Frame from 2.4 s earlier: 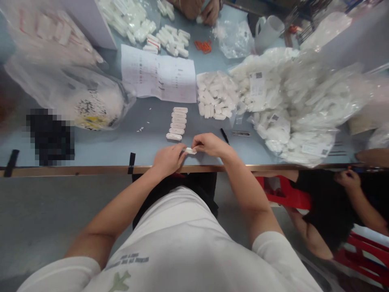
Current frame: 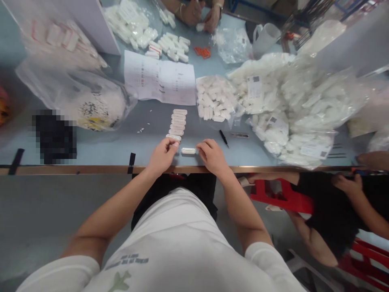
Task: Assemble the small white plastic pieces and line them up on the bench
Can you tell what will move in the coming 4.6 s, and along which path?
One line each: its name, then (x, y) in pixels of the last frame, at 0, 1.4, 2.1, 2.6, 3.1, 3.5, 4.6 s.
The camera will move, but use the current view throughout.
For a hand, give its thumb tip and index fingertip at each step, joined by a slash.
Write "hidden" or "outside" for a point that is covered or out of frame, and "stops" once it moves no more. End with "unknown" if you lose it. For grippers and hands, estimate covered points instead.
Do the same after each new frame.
handful of tiny white plastic parts: hidden hidden hidden (172, 151) (179, 156) (181, 156) hidden
left hand: (178, 144)/(179, 145) (183, 150)/(183, 148) (184, 152)/(184, 149) (173, 137)/(180, 140) (175, 136)/(186, 139) (176, 138)/(188, 141) (185, 154)/(182, 149)
right hand: (199, 148)/(195, 149) (196, 154)/(191, 149) (196, 155)/(191, 149) (195, 151)/(189, 148) (183, 153)/(184, 154) (187, 152)/(186, 154) (196, 148)/(193, 149)

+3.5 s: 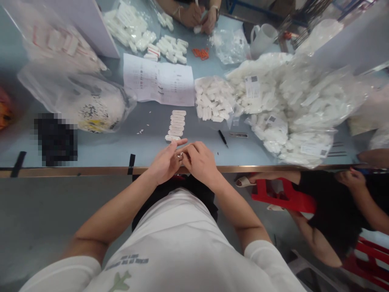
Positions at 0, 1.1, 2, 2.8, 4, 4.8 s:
left hand: (175, 138)/(187, 142) (184, 154)/(182, 150) (184, 155)/(181, 150) (185, 155)/(181, 151) (185, 155)/(181, 151) (172, 137)/(176, 142)
right hand: (186, 153)/(185, 155) (195, 148)/(192, 150) (196, 150)/(193, 152) (197, 151)/(194, 152) (200, 152)/(193, 144) (198, 153)/(191, 146)

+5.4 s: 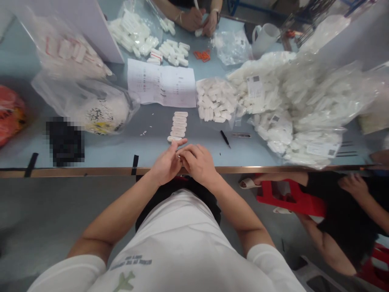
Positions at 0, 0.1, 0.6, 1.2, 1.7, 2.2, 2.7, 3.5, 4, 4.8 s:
handful of tiny white plastic parts: (179, 158) (179, 158) (168, 147) (170, 147) hidden hidden hidden hidden hidden hidden
left hand: (174, 139)/(187, 141) (176, 140)/(187, 142) (175, 144)/(174, 144) (176, 145)/(175, 145) (178, 145)/(179, 146) (177, 145)/(180, 147) (177, 145)/(177, 144) (188, 151)/(188, 152) stops
right hand: (181, 156)/(179, 155) (183, 156)/(180, 156) (205, 152)/(203, 150) (202, 148)/(199, 148) (197, 150)/(193, 151) (196, 150)/(192, 151) (199, 155)/(192, 152) (192, 153)/(192, 150) stops

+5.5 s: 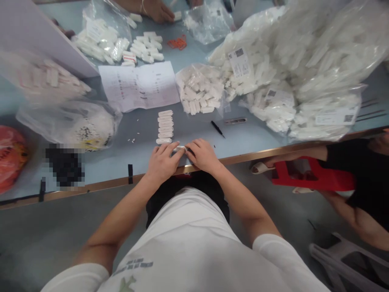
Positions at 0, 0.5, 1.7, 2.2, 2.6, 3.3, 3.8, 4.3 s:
left hand: (178, 156)/(185, 151) (134, 142)/(134, 141) (136, 142)/(135, 139) (177, 151)/(180, 149) (180, 148)/(182, 148) (180, 151)/(184, 149) (178, 154)/(182, 149) (133, 137)/(134, 138)

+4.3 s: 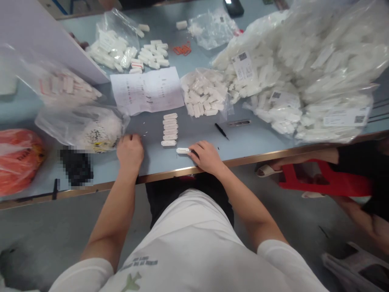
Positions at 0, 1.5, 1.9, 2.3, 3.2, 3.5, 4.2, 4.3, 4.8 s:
left hand: (140, 139)/(140, 140) (183, 151)/(186, 151) (180, 154)/(185, 150) (180, 156)/(186, 151) (134, 137)/(136, 136) (134, 137)/(138, 137) (176, 146)/(177, 147) (179, 147)/(178, 147) (180, 149)/(182, 150)

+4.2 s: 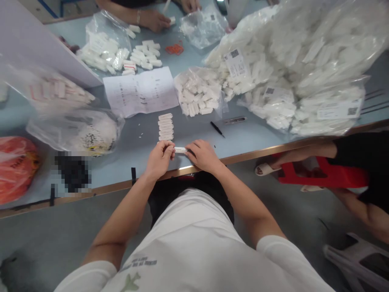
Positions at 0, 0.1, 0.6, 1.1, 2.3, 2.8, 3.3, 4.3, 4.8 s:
left hand: (172, 146)/(173, 147) (175, 148)/(175, 147) (177, 149)/(179, 150) (179, 150)/(181, 151) (161, 145)/(162, 142) (140, 137)/(139, 138) (167, 149)/(167, 148) (174, 151)/(176, 150) (173, 152)/(176, 148)

